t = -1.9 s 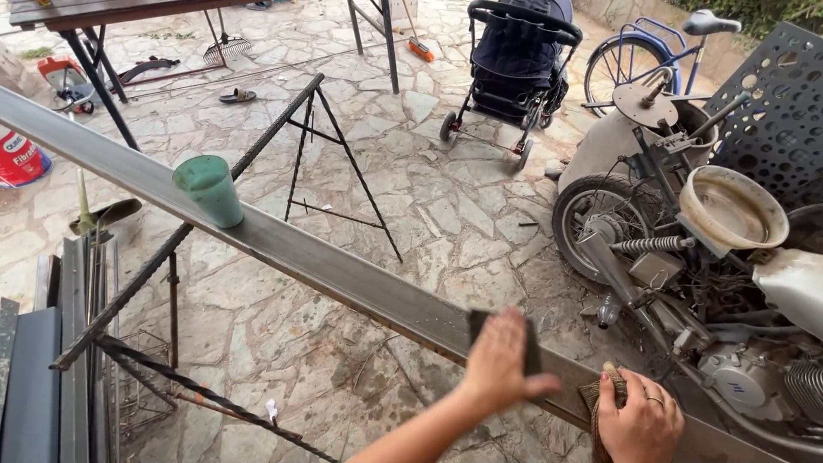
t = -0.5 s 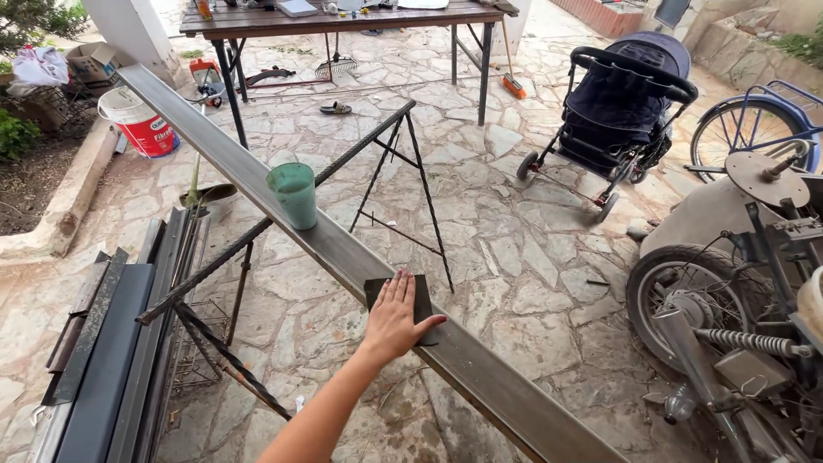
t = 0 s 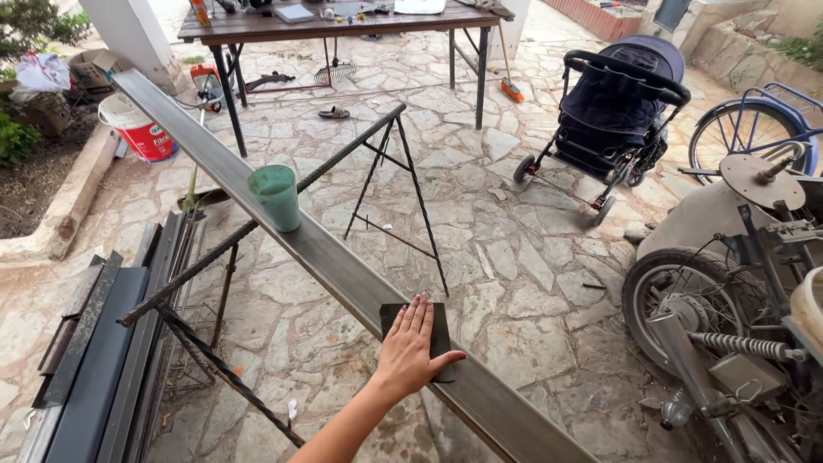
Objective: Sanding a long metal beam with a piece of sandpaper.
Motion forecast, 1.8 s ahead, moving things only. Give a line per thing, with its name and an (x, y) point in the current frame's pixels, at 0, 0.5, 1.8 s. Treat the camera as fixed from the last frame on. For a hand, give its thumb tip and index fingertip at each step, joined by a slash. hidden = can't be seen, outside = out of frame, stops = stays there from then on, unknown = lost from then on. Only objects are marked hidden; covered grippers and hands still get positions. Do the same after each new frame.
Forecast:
dark sandpaper sheet: (417, 340) (439, 375) (449, 360)
left hand: (464, 353)/(430, 300) (492, 395)/(455, 332) (512, 393)/(472, 325)

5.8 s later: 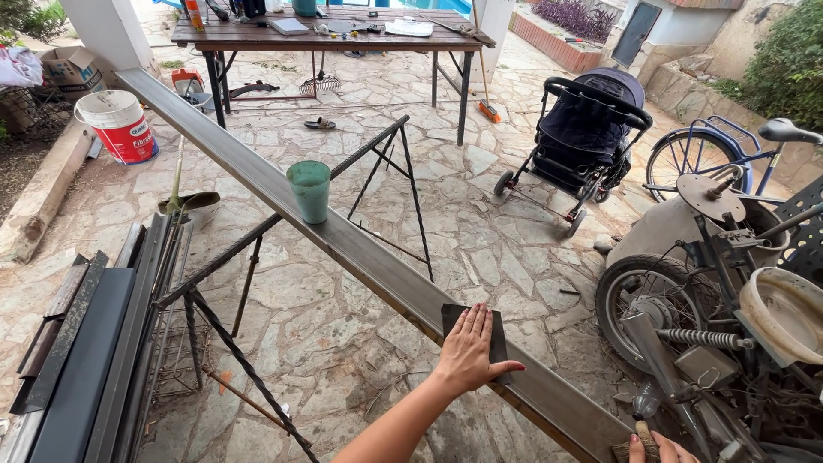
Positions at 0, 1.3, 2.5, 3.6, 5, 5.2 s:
dark sandpaper sheet: (475, 341) (473, 340) (502, 390) (469, 357) (506, 350) (510, 351)
left hand: (523, 368)/(491, 308) (521, 366)/(490, 307) (544, 444)/(530, 367) (503, 394)/(499, 332) (538, 351)/(511, 313) (544, 354)/(518, 314)
right hand: (637, 431)/(654, 430) (634, 433)/(653, 432) (637, 445)/(656, 441) (652, 449)/(670, 449) (630, 447)/(657, 441) (633, 445)/(657, 442)

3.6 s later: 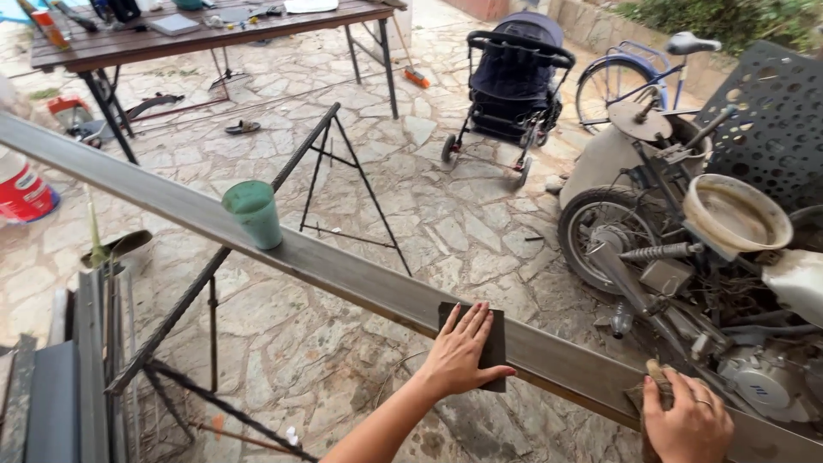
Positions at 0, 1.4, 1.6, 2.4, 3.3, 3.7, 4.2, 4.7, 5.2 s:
dark sandpaper sheet: (472, 345) (502, 324) (506, 324) (533, 345) (555, 379) (565, 384) (526, 353) (509, 350) (488, 325)
left hand: (514, 373)/(493, 310) (533, 317)/(498, 285) (540, 319)/(504, 285) (580, 353)/(533, 305) (603, 397)/(560, 337) (609, 392)/(568, 342) (572, 350)/(520, 315) (564, 354)/(503, 314) (542, 327)/(484, 292)
right hand: (654, 378)/(668, 373) (634, 380)/(654, 368) stops

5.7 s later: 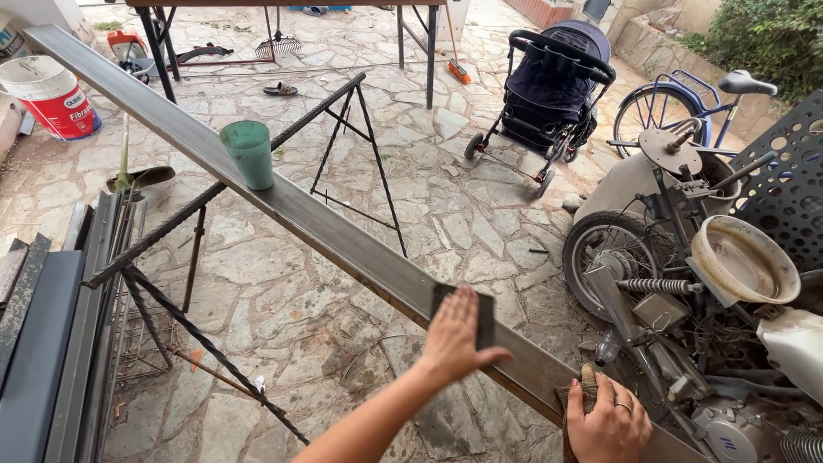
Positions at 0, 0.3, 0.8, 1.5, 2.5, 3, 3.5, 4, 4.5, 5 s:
dark sandpaper sheet: (462, 322) (435, 297) (461, 320) (527, 385) (444, 328) (425, 312) (460, 340) (481, 331) (460, 350) (471, 344)
left hand: (512, 351)/(474, 293) (481, 310)/(443, 266) (505, 335)/(474, 289) (568, 435)/(548, 355) (489, 345)/(464, 298) (468, 322)/(436, 278) (483, 333)/(473, 302) (512, 332)/(480, 296) (498, 348)/(493, 314) (509, 349)/(504, 321)

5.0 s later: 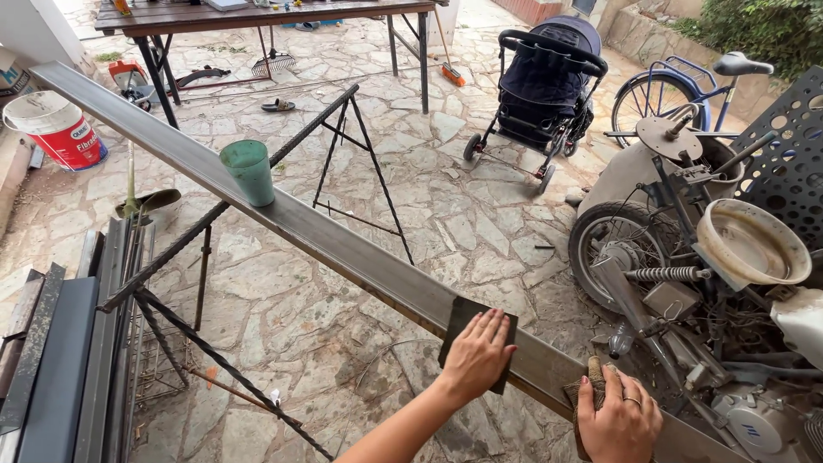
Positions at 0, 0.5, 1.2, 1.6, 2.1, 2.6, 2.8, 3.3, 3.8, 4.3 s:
dark sandpaper sheet: (478, 343) (475, 340) (472, 329) (466, 344) (458, 339) (471, 354) (476, 354) (493, 366) (450, 330) (456, 324)
left hand: (516, 345)/(510, 319) (512, 341)/(505, 308) (512, 327)/(498, 294) (518, 363)/(495, 308) (495, 333)/(483, 306) (516, 368)/(497, 325) (525, 372)/(503, 324) (541, 388)/(526, 335) (496, 339)/(473, 297) (506, 330)/(477, 289)

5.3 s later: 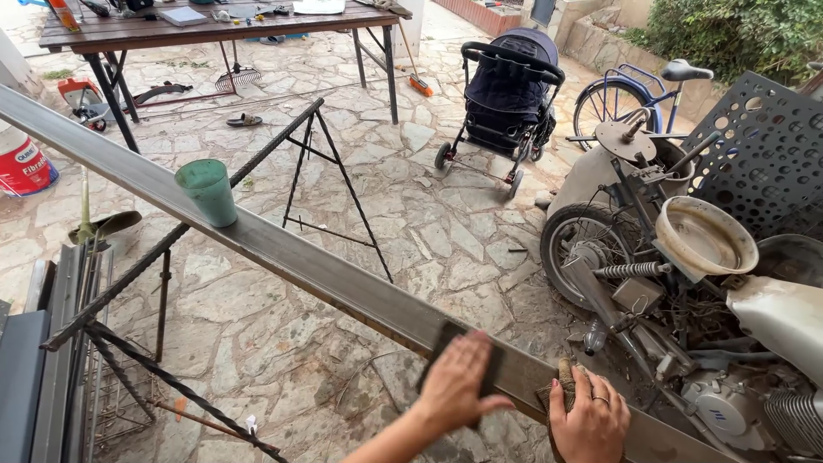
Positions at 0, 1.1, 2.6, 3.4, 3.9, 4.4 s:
dark sandpaper sheet: (460, 373) (499, 383) (435, 337) (491, 382) (483, 389) (462, 388)
left hand: (516, 404)/(489, 339) (553, 432)/(530, 349) (491, 357)/(454, 302) (541, 404)/(520, 347) (528, 438)/(523, 361) (509, 440)/(499, 358)

